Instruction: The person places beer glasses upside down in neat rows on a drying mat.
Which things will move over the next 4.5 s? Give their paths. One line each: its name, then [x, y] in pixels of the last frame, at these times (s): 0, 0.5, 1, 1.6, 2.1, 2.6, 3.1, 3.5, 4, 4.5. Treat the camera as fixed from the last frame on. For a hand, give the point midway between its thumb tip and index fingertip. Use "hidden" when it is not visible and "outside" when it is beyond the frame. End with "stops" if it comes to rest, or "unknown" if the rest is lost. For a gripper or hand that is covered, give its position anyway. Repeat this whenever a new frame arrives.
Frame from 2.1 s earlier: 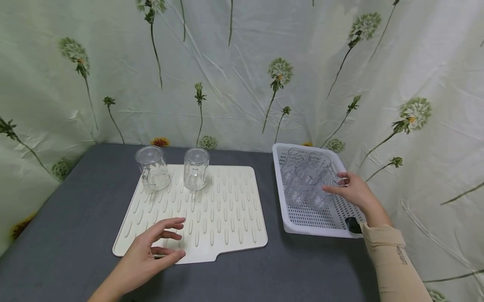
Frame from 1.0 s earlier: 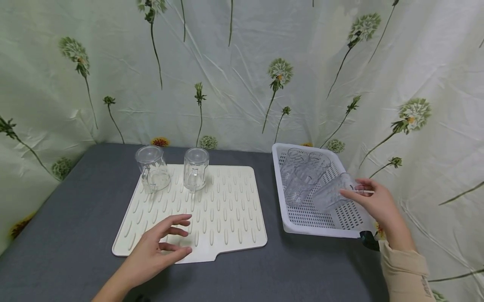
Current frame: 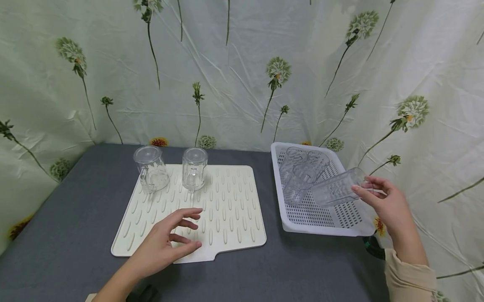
clear beer glass with handle: [338, 188] [335, 185] [318, 184] [301, 186] [288, 188] [275, 188] [264, 188] [260, 190] [257, 191] [254, 195]
left hand: [199, 229] [205, 223] [211, 218] [218, 213] [225, 209] [232, 205] [238, 202] stops
right hand: [359, 183] [358, 181] [343, 178] [323, 180] [309, 177] [297, 177] [285, 176] [278, 176] [275, 176] [269, 182]

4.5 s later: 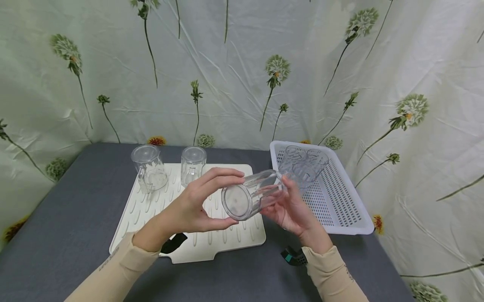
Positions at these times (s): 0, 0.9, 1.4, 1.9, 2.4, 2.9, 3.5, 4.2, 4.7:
clear beer glass with handle: [253, 195] [246, 186] [241, 175] [238, 169] stops
left hand: [238, 204] [232, 187] [231, 172] [233, 162] [237, 159] [240, 158] [240, 156] stops
right hand: [269, 181] [267, 194] [276, 195] [289, 194] [297, 193] [304, 189] [312, 185] [315, 182] [316, 180]

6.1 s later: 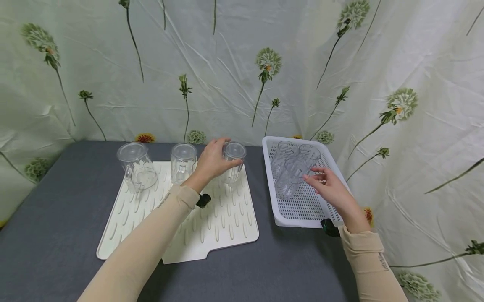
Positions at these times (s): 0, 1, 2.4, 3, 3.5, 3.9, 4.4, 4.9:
left hand: [234, 150] [230, 153] [209, 186] [198, 200] [199, 210] [198, 214] [199, 215] [203, 208]
right hand: [306, 173] [301, 172] [294, 170] [293, 171] [296, 171] [302, 171] [311, 170] [316, 171]

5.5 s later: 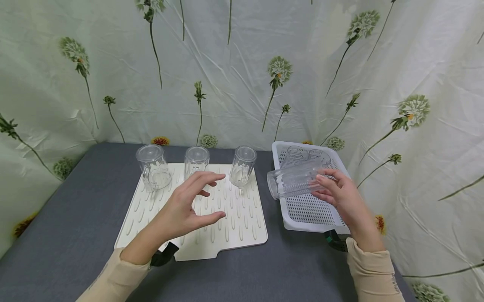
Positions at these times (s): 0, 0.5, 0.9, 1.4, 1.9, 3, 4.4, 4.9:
clear beer glass with handle: [296, 180] [284, 182] [274, 184] [263, 187] [252, 191] [239, 192] [199, 185] [186, 185]
left hand: [221, 197] [224, 194] [226, 195] [231, 197] [235, 201] [220, 197] [186, 185] [174, 184]
right hand: [315, 174] [302, 174] [292, 176] [282, 178] [270, 181] [258, 195] [276, 189] [278, 189]

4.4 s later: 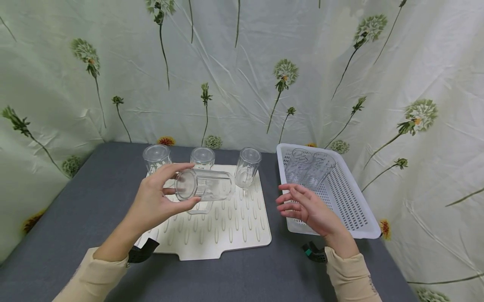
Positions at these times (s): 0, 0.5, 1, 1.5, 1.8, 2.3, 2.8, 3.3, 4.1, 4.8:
clear beer glass with handle: [205, 185] [192, 185] [181, 186] [175, 188] [170, 189] [162, 191] [154, 194] [146, 198] [140, 206] [146, 205]
left hand: [192, 185] [181, 184] [171, 184] [166, 186] [162, 187] [153, 187] [144, 189] [137, 191] [138, 195] [144, 192]
right hand: [281, 191] [283, 190] [287, 188] [290, 187] [292, 186] [295, 185] [299, 183] [301, 181] [306, 178] [310, 176]

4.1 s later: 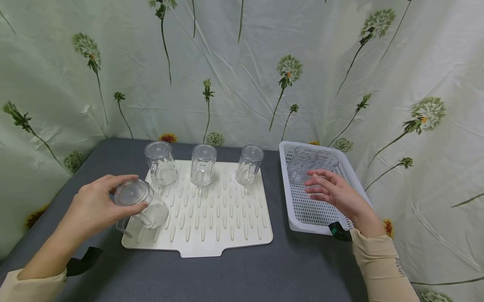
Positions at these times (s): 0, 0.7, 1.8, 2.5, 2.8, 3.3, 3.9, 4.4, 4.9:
left hand: [139, 193] [146, 190] [143, 190] [141, 192] [138, 192] [131, 189] [137, 192] [156, 199] [173, 202]
right hand: [309, 177] [313, 175] [325, 169] [329, 166] [330, 165] [334, 162] [337, 158] [335, 155] [333, 156]

